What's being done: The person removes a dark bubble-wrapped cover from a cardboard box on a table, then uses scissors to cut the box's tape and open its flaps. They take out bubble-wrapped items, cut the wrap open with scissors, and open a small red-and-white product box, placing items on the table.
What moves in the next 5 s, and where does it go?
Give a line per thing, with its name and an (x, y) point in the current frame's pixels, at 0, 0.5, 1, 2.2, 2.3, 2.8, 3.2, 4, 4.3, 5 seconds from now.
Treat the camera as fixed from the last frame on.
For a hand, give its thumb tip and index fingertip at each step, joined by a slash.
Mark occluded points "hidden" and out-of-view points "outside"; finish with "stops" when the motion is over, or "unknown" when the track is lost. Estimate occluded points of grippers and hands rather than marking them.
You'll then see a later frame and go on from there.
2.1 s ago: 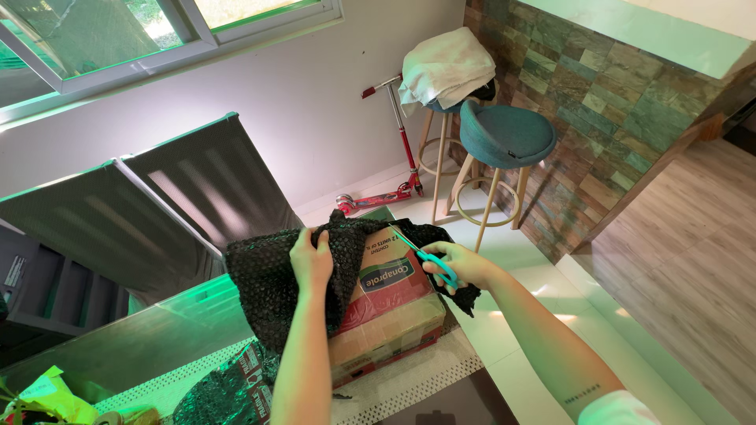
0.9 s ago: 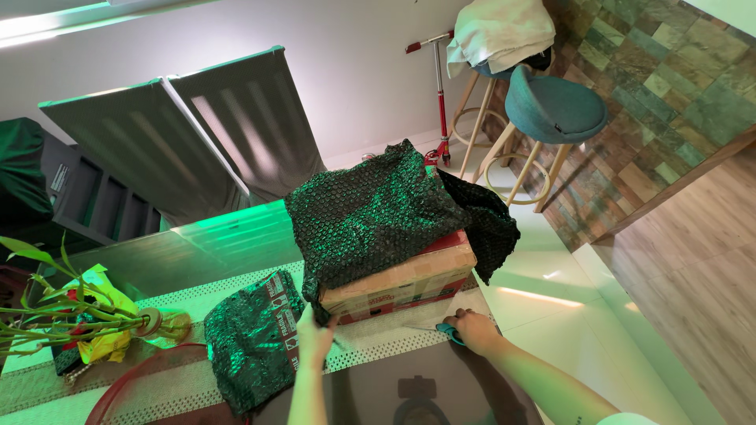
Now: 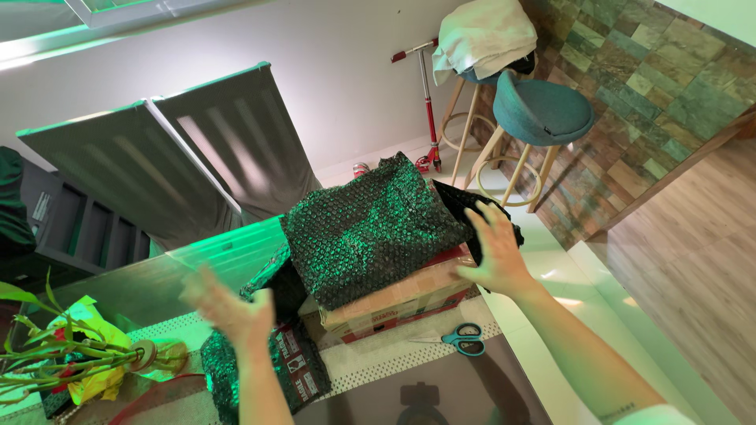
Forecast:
black bubble wrap sheet: (370, 233) (364, 184) (362, 171) (379, 178) (379, 178) (384, 190) (422, 149) (317, 158) (228, 224) (207, 347)
Conaprole cardboard box: (396, 289) (396, 289) (396, 289) (391, 264) stops
left hand: (260, 290)/(199, 268) (350, 229)/(348, 213) (314, 160)/(305, 166) (383, 222)/(358, 218) (383, 225)/(358, 221) (381, 231)/(358, 227) (384, 235)/(361, 230) (307, 238)/(254, 216) (267, 280)/(181, 245) (259, 373)/(243, 374)
right hand: (462, 267)/(471, 215) (425, 193)/(416, 172) (466, 209)/(467, 193) (433, 208)/(429, 198) (436, 199)/(433, 198) (414, 213)/(432, 226) (447, 139)/(457, 146) (349, 165)/(343, 159) (262, 235)/(253, 228) (283, 384)/(242, 338)

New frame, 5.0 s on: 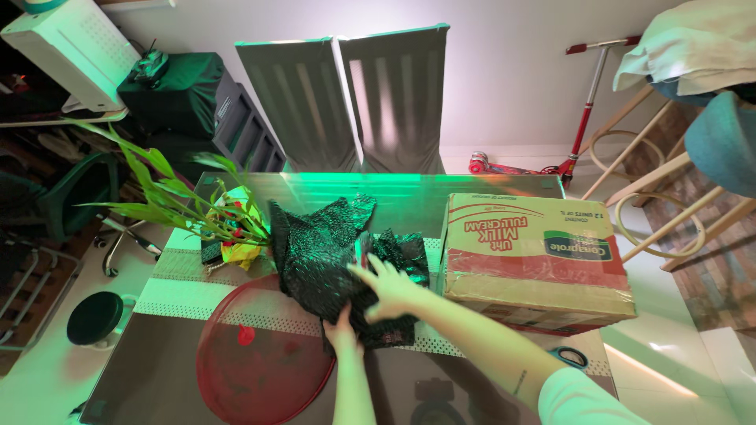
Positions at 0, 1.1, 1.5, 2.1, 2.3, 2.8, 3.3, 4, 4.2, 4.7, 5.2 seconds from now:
black bubble wrap sheet: (325, 260) (343, 223) (317, 216) (309, 212) stops
Conaprole cardboard box: (534, 262) (534, 262) (534, 262) (534, 262) (534, 262) (517, 257) (511, 261) (516, 213) (513, 188) (504, 180) (500, 190)
left hand: (347, 302)/(331, 297) (368, 254)/(349, 233) (359, 276)/(352, 240) (421, 313)/(403, 266) (444, 321)/(422, 281) (432, 303)/(420, 300) (440, 302)/(418, 284) (467, 226)/(428, 214) (463, 206)/(438, 200) (450, 199)/(436, 192) (438, 193)/(427, 184)
right hand: (373, 322)/(352, 265) (381, 294)/(392, 256) (363, 273)/(356, 241) (478, 253)/(474, 222) (612, 261)/(609, 243) (572, 329)/(579, 307) (564, 321)/(590, 283) (574, 195)/(605, 168) (566, 192)/(585, 166) (547, 161)/(569, 128) (542, 150)/(558, 142)

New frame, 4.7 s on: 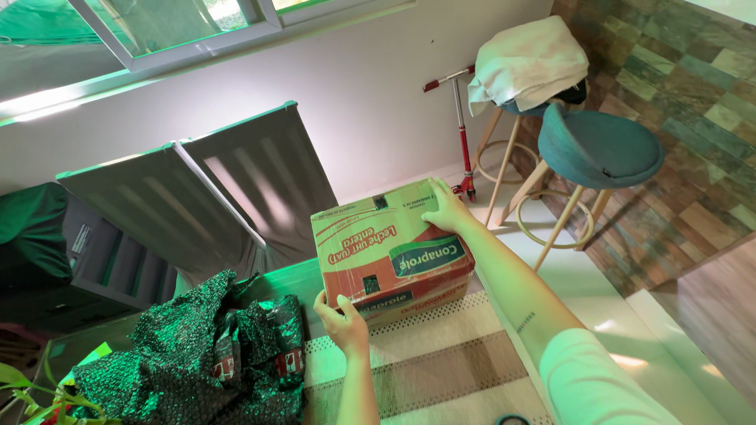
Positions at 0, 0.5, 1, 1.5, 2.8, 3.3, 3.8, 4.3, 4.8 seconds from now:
teal-handled scissors: (508, 420) (508, 420) (508, 420) (508, 420) (540, 409) (505, 383) (470, 368) (465, 376) (448, 409)
Conaprole cardboard box: (392, 250) (393, 256) (406, 297) (414, 305) stops
small white and brown card tag: hidden hidden (431, 370) (429, 369) (454, 407) (447, 400) (436, 406) (436, 407) outside
left hand: (341, 296)/(325, 291) (327, 293)/(314, 285) (374, 315)/(347, 291) (384, 383)/(372, 372) (433, 376)/(422, 367) (428, 379)/(425, 377) (422, 389)/(413, 387) (425, 391)/(409, 389) outside
right hand: (425, 217)/(432, 179) (417, 207)/(429, 194) (460, 300)/(482, 302) (511, 421)/(506, 407) outside/(544, 405) (514, 401)/(505, 380) (477, 380)/(474, 370) (475, 386)/(466, 372) (462, 419)/(444, 405)

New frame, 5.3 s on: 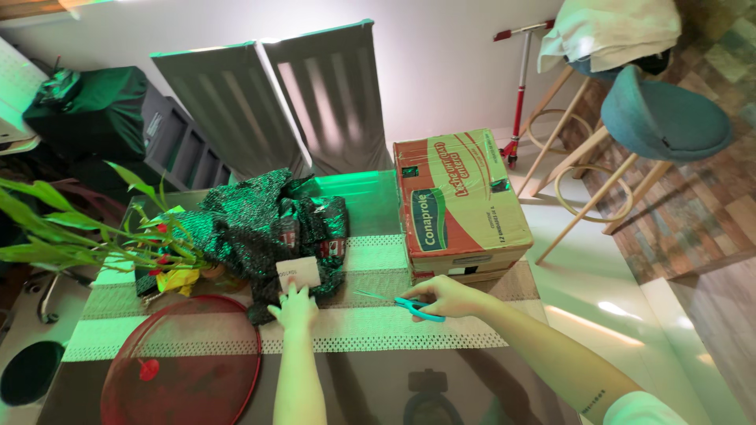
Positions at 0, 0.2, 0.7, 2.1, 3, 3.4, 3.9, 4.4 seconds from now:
teal-handled scissors: (405, 303) (420, 288) (550, 223) (521, 277) (513, 232) (536, 206) (531, 280) (513, 271)
Conaprole cardboard box: (459, 205) (459, 205) (459, 205) (436, 212) (452, 262) (460, 230) stops
left hand: (312, 297)/(304, 281) (311, 290)/(305, 290) (442, 287)/(437, 275) (379, 255)/(394, 253) (427, 256)/(424, 241) (460, 195)/(458, 190) (455, 190)/(456, 185) (454, 196)/(456, 192)
right hand: (416, 315)/(402, 301) (427, 309)/(414, 281) (545, 231)/(548, 217) (513, 282)/(521, 266) (508, 235)/(499, 224) (532, 212)/(525, 200) (555, 288)/(522, 290) (528, 277)/(507, 266)

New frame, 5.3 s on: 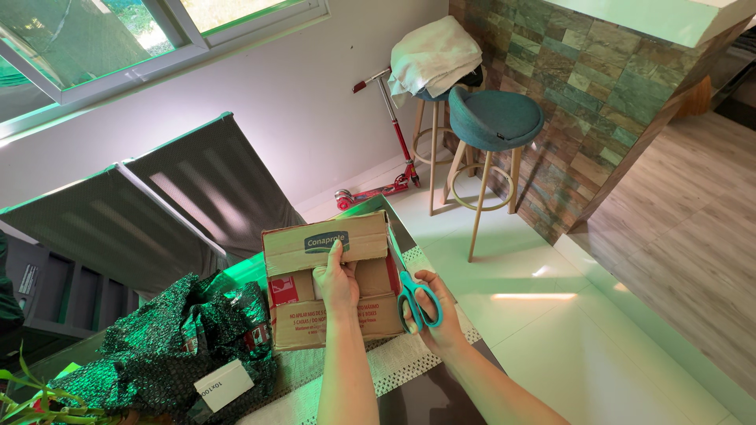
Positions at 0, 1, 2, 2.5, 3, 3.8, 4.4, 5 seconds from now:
teal-handled scissors: (410, 287) (399, 263) (383, 212) (369, 246) (325, 316) (358, 267) (402, 263) (414, 253)
Conaprole cardboard box: (333, 281) (337, 282) (332, 271) (330, 279) (330, 278) (317, 285) (318, 285) (317, 278)
left hand: (336, 244)/(336, 240) (346, 279)/(344, 274) (286, 266)/(273, 265) (298, 286)/(271, 280) (298, 289)/(275, 280) (227, 285)/(221, 282) (308, 266)/(297, 264) (367, 268)/(334, 255)
right hand: (421, 287)/(415, 277) (383, 287)/(401, 251) (382, 231)/(385, 205) (382, 261)/(367, 237) (339, 327)/(329, 304) (363, 289)/(362, 255) (396, 277)/(402, 255) (406, 267)/(414, 242)

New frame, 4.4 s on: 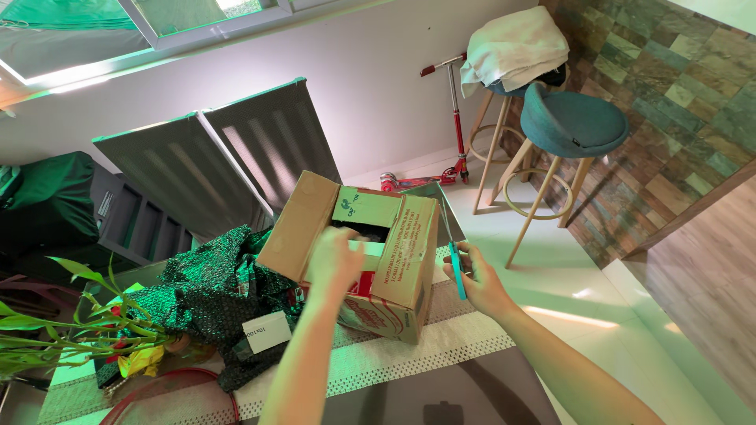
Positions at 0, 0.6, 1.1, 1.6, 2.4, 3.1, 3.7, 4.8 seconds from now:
teal-handled scissors: (455, 255) (470, 247) (474, 211) (402, 218) (383, 219) (386, 221) stops
Conaprole cardboard box: (369, 260) (370, 253) (420, 254) (399, 253) (388, 251) stops
left hand: (362, 240)/(352, 237) (420, 253)/(389, 234) (407, 300)/(421, 252) (358, 280)/(374, 247) (410, 268)/(387, 269) (424, 281)/(397, 280) (410, 259)/(391, 272) (400, 290)/(395, 264)
right hand: (447, 267)/(455, 247) (461, 259)/(472, 236) (465, 229)/(475, 200) (401, 235)/(402, 209) (390, 234)/(388, 212) (392, 236)/(390, 214) stops

